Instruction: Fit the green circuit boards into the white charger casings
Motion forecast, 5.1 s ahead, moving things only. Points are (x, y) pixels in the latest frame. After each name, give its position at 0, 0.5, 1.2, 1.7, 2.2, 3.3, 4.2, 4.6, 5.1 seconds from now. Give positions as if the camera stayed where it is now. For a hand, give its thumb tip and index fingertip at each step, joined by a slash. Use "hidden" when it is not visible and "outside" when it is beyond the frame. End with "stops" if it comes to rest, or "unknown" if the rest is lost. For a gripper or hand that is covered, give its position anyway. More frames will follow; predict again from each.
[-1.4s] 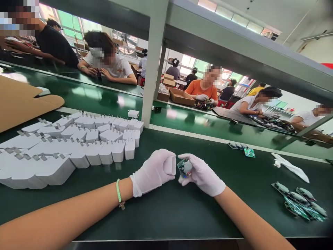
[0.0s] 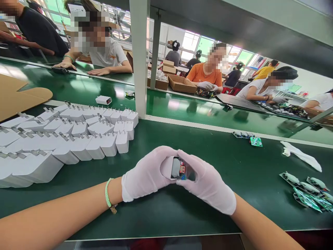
white charger casing: (168, 167) (167, 168) (167, 167) (170, 174) (171, 171) (167, 169) (164, 179) (165, 179) (168, 181)
green circuit board: (179, 169) (181, 170) (175, 168) (178, 175) hidden (183, 171) (188, 182) (182, 182) (181, 182)
left hand: (178, 174)/(177, 155) (178, 179)/(177, 157) (176, 177)/(175, 155) (175, 187)/(181, 162) (171, 168)/(171, 178) (175, 170)/(176, 167) (179, 191)/(181, 166) (176, 193)/(181, 168) (178, 194)/(189, 167)
right hand: (177, 178)/(173, 153) (176, 183)/(178, 157) (171, 198)/(174, 148) (178, 172)/(163, 165) (181, 165)/(183, 168) (191, 163)/(190, 167) (191, 173)/(186, 173) (182, 177)/(179, 166) (180, 176)/(169, 174)

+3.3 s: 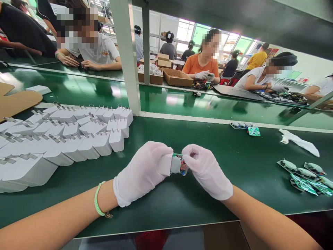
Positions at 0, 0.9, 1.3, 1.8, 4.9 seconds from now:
white charger casing: (165, 165) (162, 174) (163, 175) (166, 176) (142, 103)
green circuit board: (178, 165) (182, 176) (177, 176) (174, 176) hidden
left hand: (170, 165)/(171, 162) (174, 185)/(175, 160) (172, 187)/(175, 163) (174, 189)/(182, 161) unknown
right hand: (186, 157)/(186, 161) (185, 167)/(180, 167) (176, 171)/(173, 161) (173, 171)/(162, 169) (246, 123)/(248, 122)

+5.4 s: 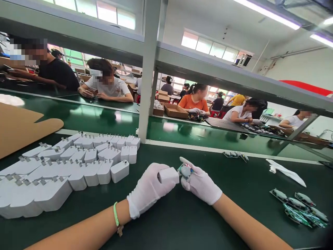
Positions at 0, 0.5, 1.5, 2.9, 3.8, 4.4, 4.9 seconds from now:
white charger casing: (169, 176) (174, 186) (180, 186) (184, 161) (142, 130) stops
green circuit board: (185, 171) (187, 179) (189, 194) hidden hidden hidden hidden
left hand: (171, 181)/(168, 170) (174, 198)/(173, 184) (183, 202)/(178, 181) (172, 167)/(172, 159) (127, 174)/(136, 158) unknown
right hand: (192, 163)/(181, 160) (196, 175)/(185, 172) (182, 216)/(183, 183) (188, 168)/(187, 154) (197, 160)/(194, 154) (248, 169)/(254, 169) (217, 166)/(219, 164)

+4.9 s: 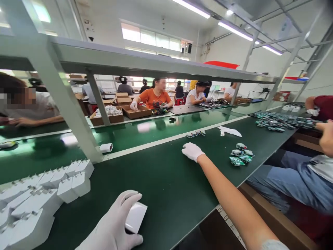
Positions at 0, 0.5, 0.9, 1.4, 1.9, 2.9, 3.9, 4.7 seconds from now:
white charger casing: (136, 217) (97, 215) (89, 206) (93, 201) (84, 201) (140, 190) hidden (92, 161)
green circuit board: hidden (160, 172) (150, 186) (148, 193) (141, 202) (121, 205) hidden hidden
left hand: (134, 229)/(139, 200) (140, 213)/(131, 195) (137, 208)/(131, 193) (141, 214)/(133, 194) (142, 222)/(131, 193) (122, 211)/(124, 196) unknown
right hand: (182, 151)/(184, 149) (163, 176)/(155, 168) (155, 193)/(146, 185) (149, 202)/(146, 191) (138, 202)/(134, 179) (140, 201)/(136, 168) (160, 161)/(156, 148) (163, 158)/(161, 149)

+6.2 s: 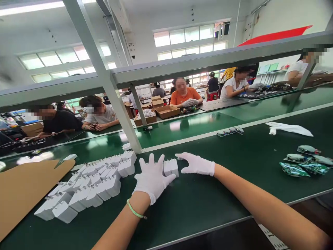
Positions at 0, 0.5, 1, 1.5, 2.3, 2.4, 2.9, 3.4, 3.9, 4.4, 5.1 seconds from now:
row of three white charger casings: (171, 167) (161, 169) (152, 170) stops
white charger casing: hidden hidden (183, 187) (185, 183) (161, 184) (159, 185) (165, 185) (166, 190) (167, 191) stops
green circuit board: hidden hidden (217, 133) (213, 136) (185, 164) (185, 164) (168, 178) (170, 182) (162, 182) (164, 184) (170, 186)
left hand: (177, 176)/(165, 156) (168, 179)/(183, 169) (181, 191)/(186, 178) (183, 192)/(188, 177) (165, 194)/(160, 179) (163, 192)/(159, 176) (170, 194)/(165, 179) (172, 194)/(168, 183) (173, 195)/(169, 181) (175, 201)/(167, 180) (173, 202)/(168, 179)
right hand: (181, 170)/(176, 154) (201, 140)/(202, 137) (212, 138)/(215, 135) (210, 138)/(212, 135) (188, 169)/(185, 163) (188, 169)/(184, 161) (177, 188)/(170, 169) (175, 189)/(170, 179) (168, 207)/(161, 171) (173, 222)/(161, 168) (173, 211)/(162, 176)

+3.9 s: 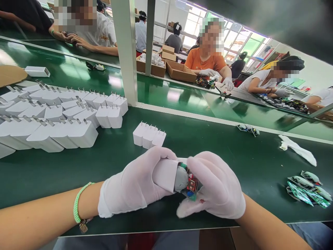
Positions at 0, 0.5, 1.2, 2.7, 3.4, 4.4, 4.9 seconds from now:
white charger casing: (166, 174) (164, 175) (163, 174) (162, 165) (166, 176) (165, 178) (167, 181)
green circuit board: (186, 181) (187, 183) (187, 181) (202, 170) (187, 179) (186, 183) (186, 185)
left hand: (174, 183)/(173, 162) (174, 191)/(172, 160) (171, 189)/(172, 158) (171, 180)/(168, 157) (175, 181)/(174, 170) (174, 196)/(175, 164) (173, 201)/(177, 168)
right hand: (176, 213)/(185, 155) (181, 243)/(181, 148) (179, 218)/(167, 153) (202, 196)/(183, 151) (179, 196)/(171, 156) (176, 224)/(169, 158) (174, 221)/(172, 153)

